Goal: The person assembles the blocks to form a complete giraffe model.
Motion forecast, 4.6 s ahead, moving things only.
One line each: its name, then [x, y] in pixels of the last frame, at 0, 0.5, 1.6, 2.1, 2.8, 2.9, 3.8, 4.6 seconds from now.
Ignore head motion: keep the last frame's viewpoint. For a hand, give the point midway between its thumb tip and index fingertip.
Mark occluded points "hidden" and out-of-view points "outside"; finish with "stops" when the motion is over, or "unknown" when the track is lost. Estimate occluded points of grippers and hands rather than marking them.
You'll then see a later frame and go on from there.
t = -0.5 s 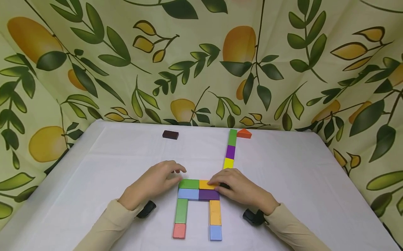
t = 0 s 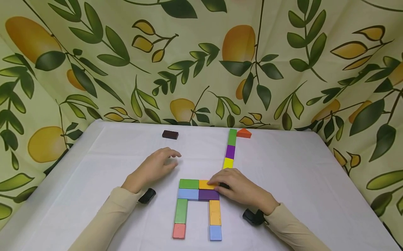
dark brown rectangular block: [170, 135] [170, 135] [171, 136] [173, 144] [174, 161] [173, 164] [171, 182] [171, 185]
left hand: [179, 161] [175, 151] [171, 141] [173, 146] [175, 163] [175, 166] [175, 186] [175, 189]

